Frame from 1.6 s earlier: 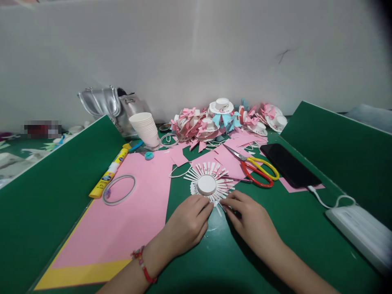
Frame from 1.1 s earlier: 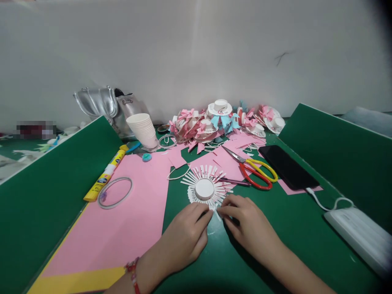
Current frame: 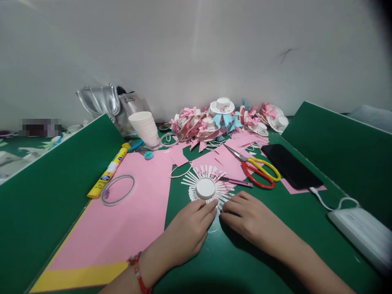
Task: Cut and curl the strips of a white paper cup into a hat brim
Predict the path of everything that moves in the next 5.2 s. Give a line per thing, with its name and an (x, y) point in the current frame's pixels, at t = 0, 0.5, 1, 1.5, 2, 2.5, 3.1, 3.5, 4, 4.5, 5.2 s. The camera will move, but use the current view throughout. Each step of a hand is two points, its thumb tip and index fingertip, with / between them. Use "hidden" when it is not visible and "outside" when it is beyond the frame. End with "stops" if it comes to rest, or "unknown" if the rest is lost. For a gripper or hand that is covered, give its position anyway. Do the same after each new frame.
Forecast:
right hand: (224, 217)/(226, 221) (223, 218)/(220, 220) (225, 217)/(220, 215) (222, 211)/(219, 215) (221, 210)/(220, 216) (221, 208)/(219, 213) (221, 205)/(220, 210) (223, 203)/(221, 209) (224, 201)/(224, 206) (225, 198)/(224, 202) (214, 197)/(206, 181)

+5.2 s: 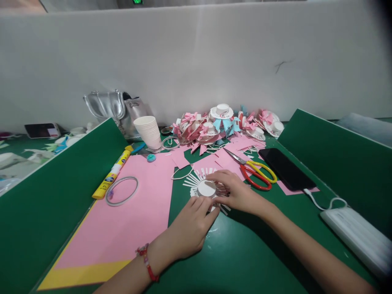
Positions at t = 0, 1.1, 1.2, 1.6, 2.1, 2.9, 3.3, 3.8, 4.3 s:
white paper cup cut into radial strips: (207, 189) (212, 180) (211, 180) (206, 171) (211, 175) (209, 179) (213, 176) (207, 176) (206, 176)
left hand: (206, 223)/(222, 213) (213, 205)/(212, 204) (212, 203)/(211, 202) (213, 191)/(212, 189) (217, 196)/(218, 195) (216, 199)/(216, 193) (219, 200)/(218, 194) (215, 194)/(213, 189) (215, 195)/(214, 191)
right hand: (215, 198)/(207, 182) (211, 190)/(212, 172) (212, 191)/(213, 171) (225, 186)/(233, 169) (220, 193)/(228, 179) (218, 197)/(227, 183) (219, 195)/(228, 182) (219, 196)/(232, 199) (216, 200)/(220, 201)

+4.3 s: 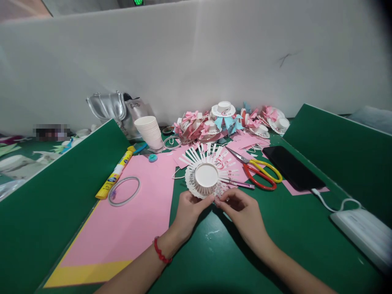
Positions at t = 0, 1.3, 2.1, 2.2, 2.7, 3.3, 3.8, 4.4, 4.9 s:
white paper cup cut into radial strips: (206, 176) (203, 175) (201, 173) (202, 173) (212, 179) (214, 180) (215, 178) (217, 178) (212, 176)
left hand: (216, 195)/(214, 191) (213, 194)/(212, 190) (211, 191)/(210, 183) (211, 191)/(210, 183) (216, 198)/(218, 191) (221, 204)/(220, 195) (220, 202)/(220, 196) (218, 200)/(220, 199) (216, 198)/(213, 208)
right hand: (216, 201)/(220, 202) (216, 206)/(214, 203) (221, 203)/(216, 202) (222, 202)/(216, 201) (223, 196)/(222, 198) (224, 199)/(225, 202) (224, 198)/(226, 203) (223, 198)/(226, 202) (221, 201)/(220, 204)

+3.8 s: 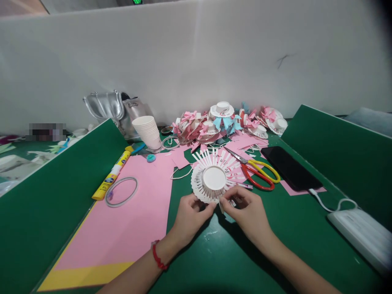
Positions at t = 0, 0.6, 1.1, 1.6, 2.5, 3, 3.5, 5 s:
white paper cup cut into radial strips: (214, 179) (215, 179) (211, 176) (212, 179) (214, 178) (209, 178) (204, 176) (203, 175)
left hand: (218, 203)/(219, 196) (216, 200)/(219, 199) (214, 198)/(211, 209) (215, 199)/(217, 197) (217, 200)/(218, 192) (216, 198)/(215, 191) (213, 197)/(211, 194) (211, 195)/(211, 189)
right hand: (222, 199)/(225, 203) (222, 199)/(224, 202) (219, 201)/(219, 205) (217, 201)/(218, 207) (219, 199)/(222, 200) (220, 199)/(220, 200) (215, 205)/(212, 207) (216, 204)/(216, 208)

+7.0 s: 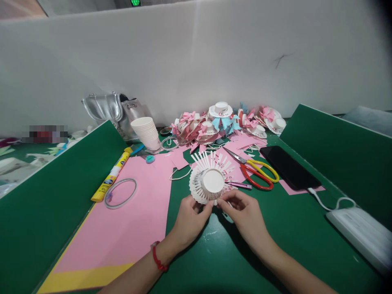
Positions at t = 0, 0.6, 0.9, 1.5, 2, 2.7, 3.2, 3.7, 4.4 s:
left hand: (215, 200)/(217, 196) (215, 199)/(214, 192) (214, 199)/(214, 193) (215, 200)/(215, 192) (216, 202)/(216, 195) (216, 203)/(216, 194) (214, 200)/(213, 192) (214, 198)/(212, 189) (213, 199)/(211, 203)
right hand: (218, 200)/(221, 204) (217, 201)/(221, 198) (215, 201)/(222, 198) (215, 203)/(226, 197) (215, 207)/(226, 201) (215, 207)/(227, 205) (215, 203)/(225, 205) (219, 200)/(220, 201) (215, 204)/(215, 206)

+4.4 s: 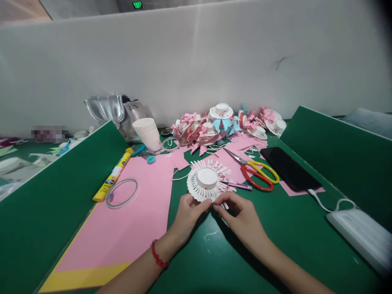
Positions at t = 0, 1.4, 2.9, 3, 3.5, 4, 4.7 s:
left hand: (214, 199)/(212, 204) (212, 196)/(211, 189) (215, 203)/(216, 195) stops
right hand: (216, 205)/(215, 206) (217, 210)/(214, 213) (218, 200)/(221, 204) (218, 200)/(222, 204) (268, 159)/(283, 148) (271, 163)/(290, 151) (287, 156)/(293, 154)

